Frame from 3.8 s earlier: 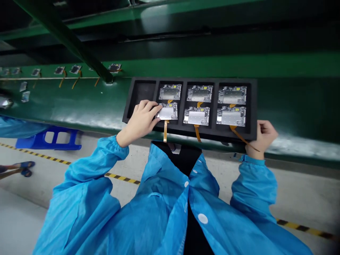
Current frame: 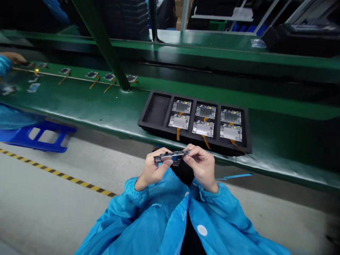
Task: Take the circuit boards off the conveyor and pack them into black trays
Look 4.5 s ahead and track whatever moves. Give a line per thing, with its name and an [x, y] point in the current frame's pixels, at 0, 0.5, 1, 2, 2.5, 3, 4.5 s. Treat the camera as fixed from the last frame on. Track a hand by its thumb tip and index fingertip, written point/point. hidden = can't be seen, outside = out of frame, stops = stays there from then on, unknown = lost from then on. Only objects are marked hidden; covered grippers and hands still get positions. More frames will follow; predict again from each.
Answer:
circuit board with orange ribbon: [171, 156] [157, 97] [161, 100] stops
circuit board with orange ribbon: [131, 79] [131, 79] [131, 79] [140, 79] [141, 76] [150, 109] [153, 110]
left hand: [172, 158]/[172, 160] [158, 98]/[153, 98] [152, 104]/[150, 95] [144, 83]/[137, 78] [146, 71]/[139, 70] [154, 113]/[141, 109] [154, 113]/[149, 107]
right hand: [182, 154]/[184, 157] [249, 142]/[247, 144] [239, 130]/[241, 135] [241, 130]/[246, 138] [241, 131]/[244, 135] [212, 150]/[215, 140] [247, 149]/[246, 151]

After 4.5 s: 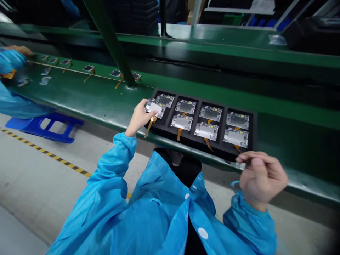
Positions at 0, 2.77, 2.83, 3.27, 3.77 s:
circuit board with orange ribbon: [155, 108] [161, 113] stops
circuit board with orange ribbon: [136, 76] [153, 81] [159, 100] [182, 170] [184, 165]
left hand: [156, 112]/[152, 105] [159, 79]/[145, 76] [164, 99]/[148, 95] [183, 172]/[174, 172] [185, 170]/[183, 168]

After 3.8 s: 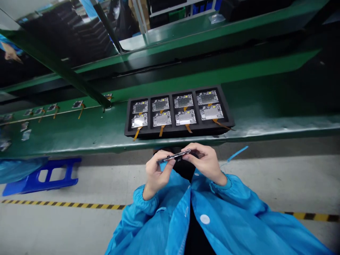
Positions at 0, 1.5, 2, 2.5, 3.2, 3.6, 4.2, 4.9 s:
black foam tray: [176, 111] [169, 112] [177, 105] [293, 29] outside outside outside hidden
circuit board with orange ribbon: [140, 107] [140, 106] [139, 91] [204, 39] hidden hidden hidden hidden
circuit board with orange ribbon: [139, 120] [139, 120] [142, 111] [208, 56] hidden hidden hidden hidden
circuit board with orange ribbon: [174, 156] [113, 128] stops
left hand: [173, 160]/[172, 159] [124, 126]/[126, 126] unknown
right hand: [180, 155]/[182, 156] [222, 112]/[224, 107] [241, 106]/[244, 96] [292, 96]/[282, 99] [268, 109]/[264, 110] [266, 109]/[263, 110] [274, 109]/[268, 111] [276, 113]/[283, 112]

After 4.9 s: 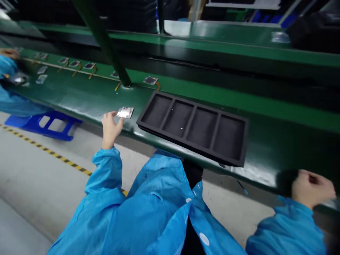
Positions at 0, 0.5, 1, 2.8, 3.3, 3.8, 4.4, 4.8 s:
circuit board with orange ribbon: [125, 112] [125, 110] [122, 100] [229, 125] stops
circuit board with orange ribbon: [151, 81] [151, 81] [151, 81] [169, 82] [173, 77] [177, 71] [203, 144] [221, 156]
left hand: [125, 117]/[121, 113] [132, 116]/[119, 110] [123, 105]/[118, 106] [170, 85]/[167, 81] unknown
right hand: [295, 169]/[305, 172] [286, 165]/[296, 168] unknown

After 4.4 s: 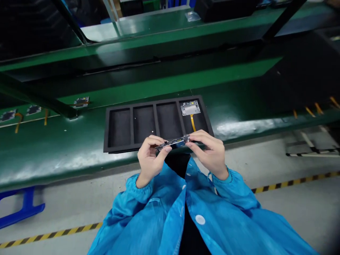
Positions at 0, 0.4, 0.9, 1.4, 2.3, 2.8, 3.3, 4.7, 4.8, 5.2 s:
circuit board with orange ribbon: [173, 142] [193, 141] [195, 129] [195, 121] stops
circuit board with orange ribbon: [81, 103] [81, 103] [81, 103] [81, 103] [81, 103] [96, 97] [91, 85] [170, 117] [169, 112] [173, 108]
left hand: [171, 145]/[163, 148] [194, 147]/[192, 150] [201, 131]/[196, 132] [199, 130]/[191, 121] [95, 112]/[88, 114] [105, 88]/[87, 92] [104, 85]/[90, 85] [169, 119]/[164, 117] [168, 112]/[163, 112] [164, 116]/[158, 108]
right hand: [186, 141]/[184, 141] [203, 141]/[203, 143] [206, 136]/[206, 122] [200, 129]/[194, 120] [199, 125]/[200, 123] [212, 114]/[212, 118] [220, 119]/[220, 120] [207, 126]/[205, 125] [214, 122]/[212, 123] [214, 121]/[212, 123]

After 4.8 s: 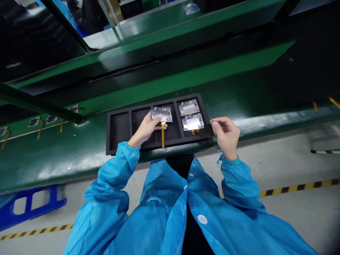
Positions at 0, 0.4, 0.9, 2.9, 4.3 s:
circuit board with orange ribbon: [74, 108] [74, 108] [74, 108] [86, 102] [167, 165]
left hand: [164, 114]/[160, 113] [161, 118]/[156, 110] [164, 130]/[167, 120] [94, 101]/[83, 99] [166, 169]/[159, 166]
right hand: [212, 121]/[211, 122] [215, 120]/[213, 122] [211, 122]/[209, 123] [212, 123]/[215, 124] [177, 161]/[179, 166]

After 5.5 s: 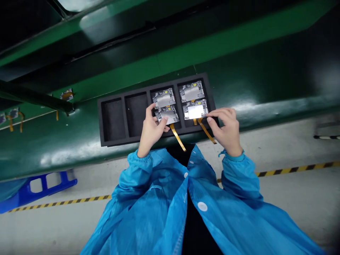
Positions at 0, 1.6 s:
left hand: [170, 117]/[159, 106] [83, 95]/[79, 95]
right hand: [208, 117]/[206, 118] [216, 107]/[217, 107]

